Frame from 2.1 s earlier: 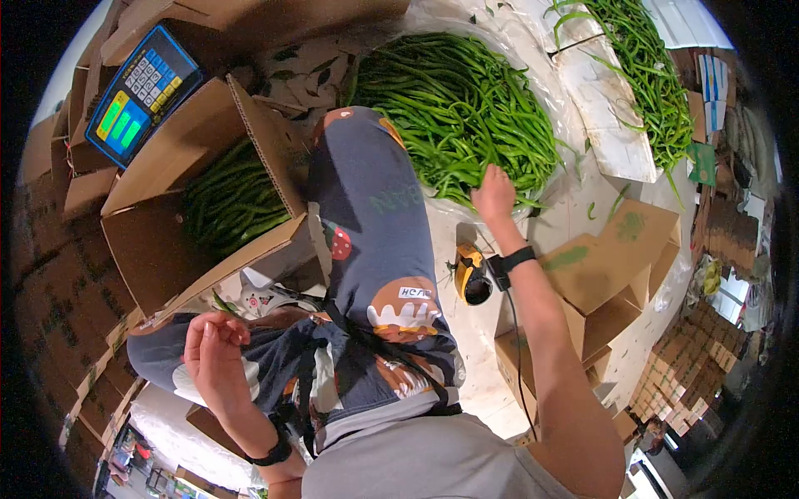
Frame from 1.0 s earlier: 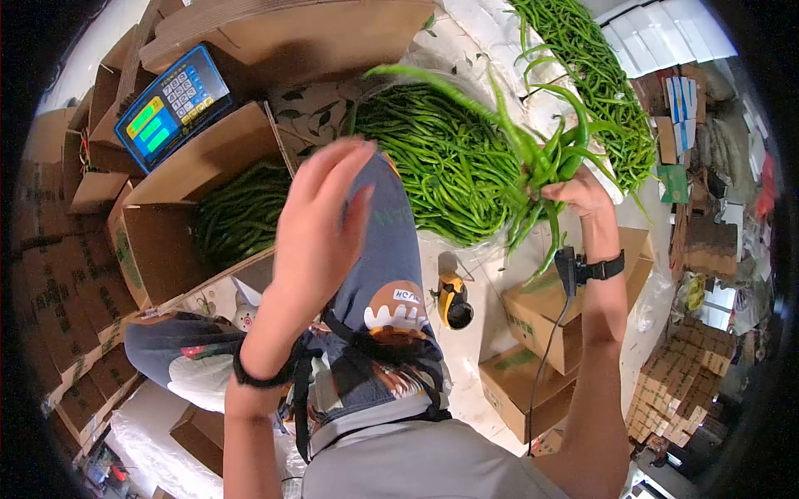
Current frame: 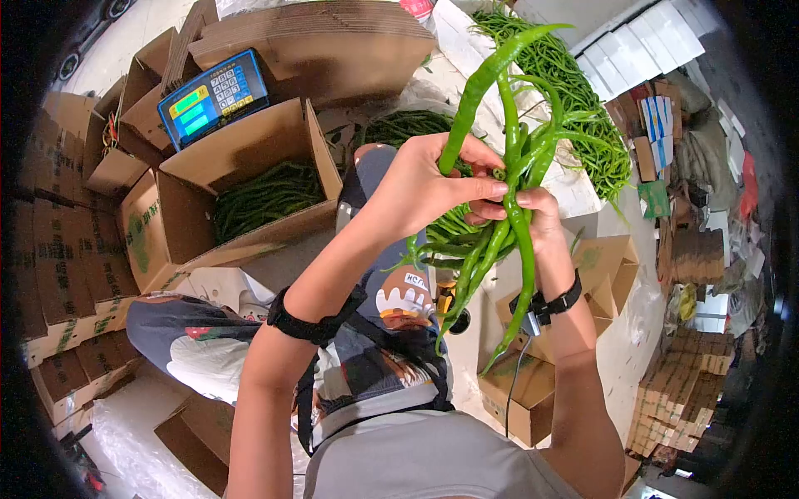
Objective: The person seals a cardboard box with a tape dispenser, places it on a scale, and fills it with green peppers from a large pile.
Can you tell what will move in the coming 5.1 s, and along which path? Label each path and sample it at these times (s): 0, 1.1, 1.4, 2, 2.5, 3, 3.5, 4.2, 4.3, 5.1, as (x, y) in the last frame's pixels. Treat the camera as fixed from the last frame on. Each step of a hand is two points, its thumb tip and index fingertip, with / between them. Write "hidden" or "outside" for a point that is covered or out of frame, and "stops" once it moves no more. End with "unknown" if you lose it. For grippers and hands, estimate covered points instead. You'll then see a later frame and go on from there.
bunch of long green peppers: (514, 193) (516, 242) (417, 236) (271, 254) (283, 238) (266, 260) (275, 225) (251, 240) (247, 242) (233, 245)
left hand: (501, 192)/(502, 171) (435, 186)/(449, 205) (403, 222)/(418, 211) (257, 287)/(307, 216) (251, 265)/(306, 219) (248, 288)/(281, 257) (268, 270)/(294, 202) (242, 290)/(268, 212) (239, 288)/(264, 211) (224, 293)/(253, 209)
right hand: (520, 194)/(483, 171) (527, 237)/(500, 214) (426, 229)/(416, 211) (353, 219)/(338, 196) (516, 228)/(511, 230) (475, 248)/(474, 244) (448, 242)/(449, 234) (442, 243)/(451, 226) (442, 242)/(449, 225) (435, 238)/(442, 222)

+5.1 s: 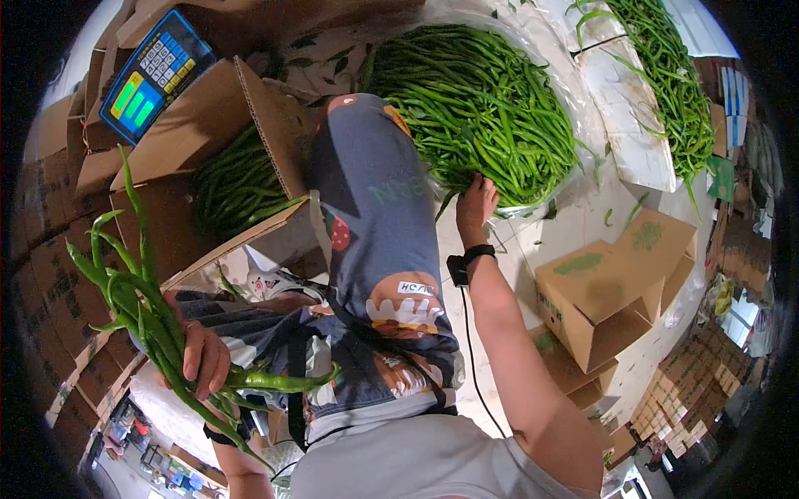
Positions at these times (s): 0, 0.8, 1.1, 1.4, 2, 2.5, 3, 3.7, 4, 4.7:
bunch of long green peppers: (160, 334) (156, 332) (156, 333) (152, 339) (135, 348) (131, 366) (136, 374) (143, 383) (143, 373) (119, 373)
bunch of long green peppers: (478, 172) (489, 167) (487, 160) (552, 131) (641, 205) (503, 408) outside (450, 262) (452, 264) (686, 112)
left hand: (170, 383)/(167, 281) (169, 378)/(161, 285) (168, 383)/(156, 285) (168, 388)/(149, 290) (159, 388)/(137, 323) (154, 399)/(128, 350) (159, 405)/(134, 358) (168, 419)/(143, 365) (165, 414)/(146, 352) (151, 421)/(123, 349)
right hand: (468, 192)/(478, 174) (481, 198)/(480, 172) (485, 187)/(493, 160) (546, 129)/(537, 112) (678, 220)/(644, 100) outside/(445, 153) outside (462, 232)/(448, 219) (454, 238)/(452, 225) (719, 111)/(713, 102)

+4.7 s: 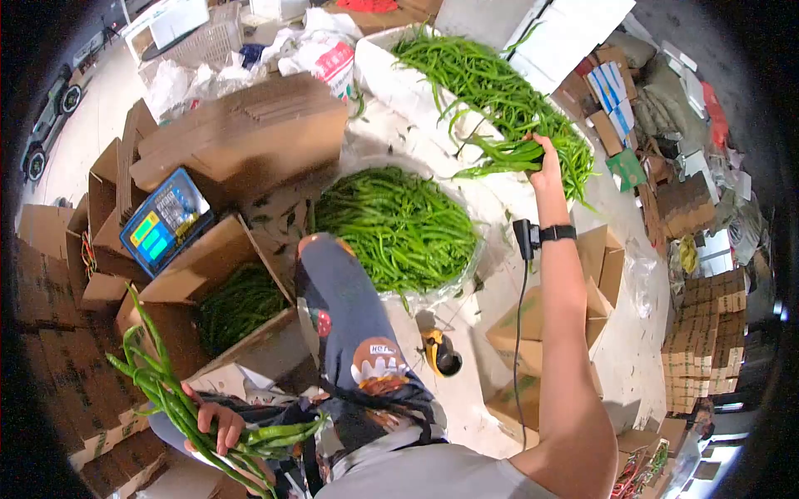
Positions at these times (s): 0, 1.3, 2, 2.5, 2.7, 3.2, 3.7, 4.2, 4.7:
bunch of long green peppers: (172, 399) (168, 444) (158, 438) stops
bunch of long green peppers: (514, 156) (193, 317) (124, 351) (188, 343) stops
left hand: (193, 445)/(182, 379) (186, 472)/(165, 424) (174, 465)/(156, 419) stops
right hand: (535, 135)/(531, 133) (247, 220)/(233, 170) (184, 322)/(169, 301) (243, 335)/(256, 307) (271, 318)/(269, 301) (264, 299)/(265, 283) (265, 286)/(266, 276) (237, 323)/(249, 302) (240, 289)/(228, 273)

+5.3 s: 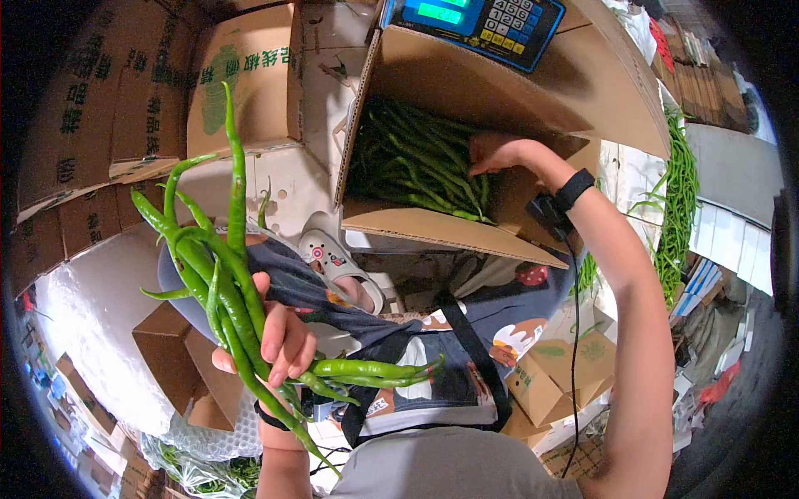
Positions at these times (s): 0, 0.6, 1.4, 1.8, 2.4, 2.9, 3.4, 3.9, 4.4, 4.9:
bunch of long green peppers: (233, 301) (235, 299) (277, 298) (404, 284) (609, 283) (642, 285) (583, 302) (571, 308) (570, 339) (595, 345)
left hand: (231, 370)/(261, 265) (232, 369)/(262, 262) (271, 350)/(307, 235) (401, 315)/(412, 255) (456, 357)/(465, 308) (433, 337)/(438, 314) (548, 359)/(558, 358) (536, 378)/(560, 357) (543, 383)/(548, 377) (138, 330)/(62, 326)
right hand: (468, 176)/(479, 170) (437, 184)/(448, 167) (414, 186)/(402, 177) (407, 361)/(406, 252) (616, 354)/(566, 273) (683, 327)/(603, 296) (633, 348)/(553, 325) (631, 352)/(545, 338) (612, 386)/(538, 358) (624, 388)/(556, 370)

